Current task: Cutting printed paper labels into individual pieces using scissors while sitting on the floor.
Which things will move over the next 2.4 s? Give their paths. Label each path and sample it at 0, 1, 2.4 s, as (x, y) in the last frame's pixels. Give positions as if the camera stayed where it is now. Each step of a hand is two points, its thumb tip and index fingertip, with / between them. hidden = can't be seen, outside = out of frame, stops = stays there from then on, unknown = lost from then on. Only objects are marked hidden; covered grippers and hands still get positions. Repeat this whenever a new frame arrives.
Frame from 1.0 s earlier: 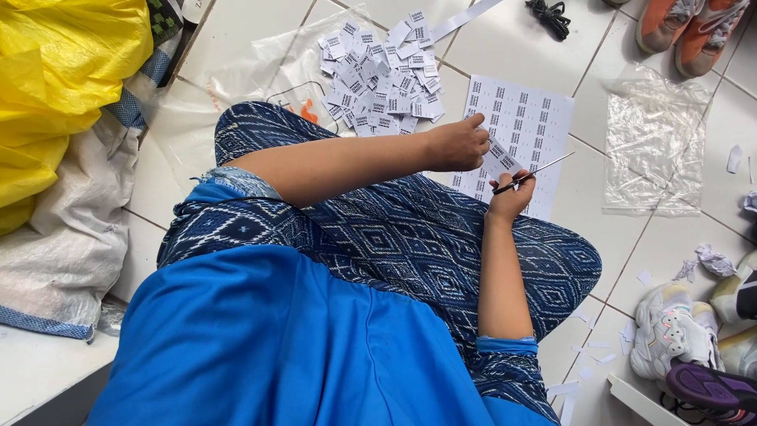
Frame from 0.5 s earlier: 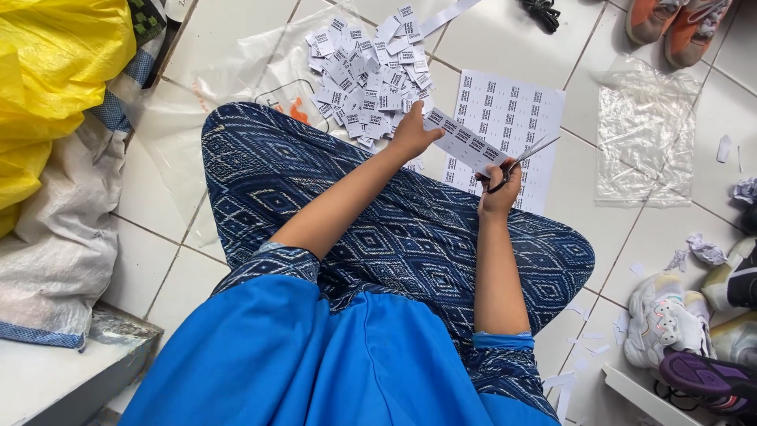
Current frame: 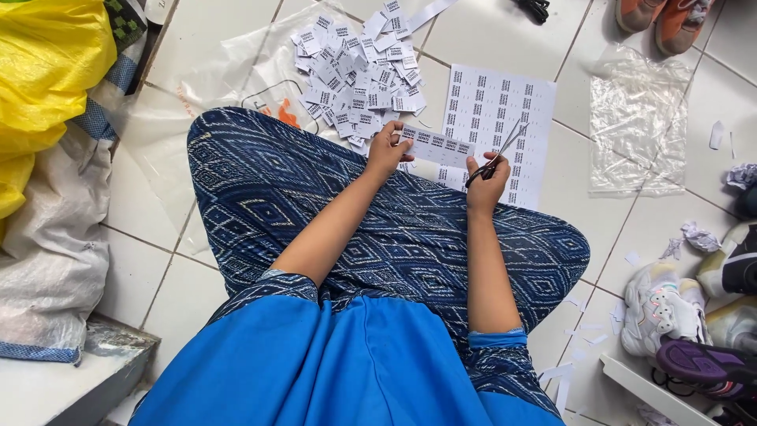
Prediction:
black-handled scissors: (497, 157) (432, 179) (433, 178)
strip of printed paper labels: (438, 147) (442, 130) (446, 135)
right hand: (471, 159)/(487, 157) (420, 180)/(416, 174) (421, 179)/(418, 172)

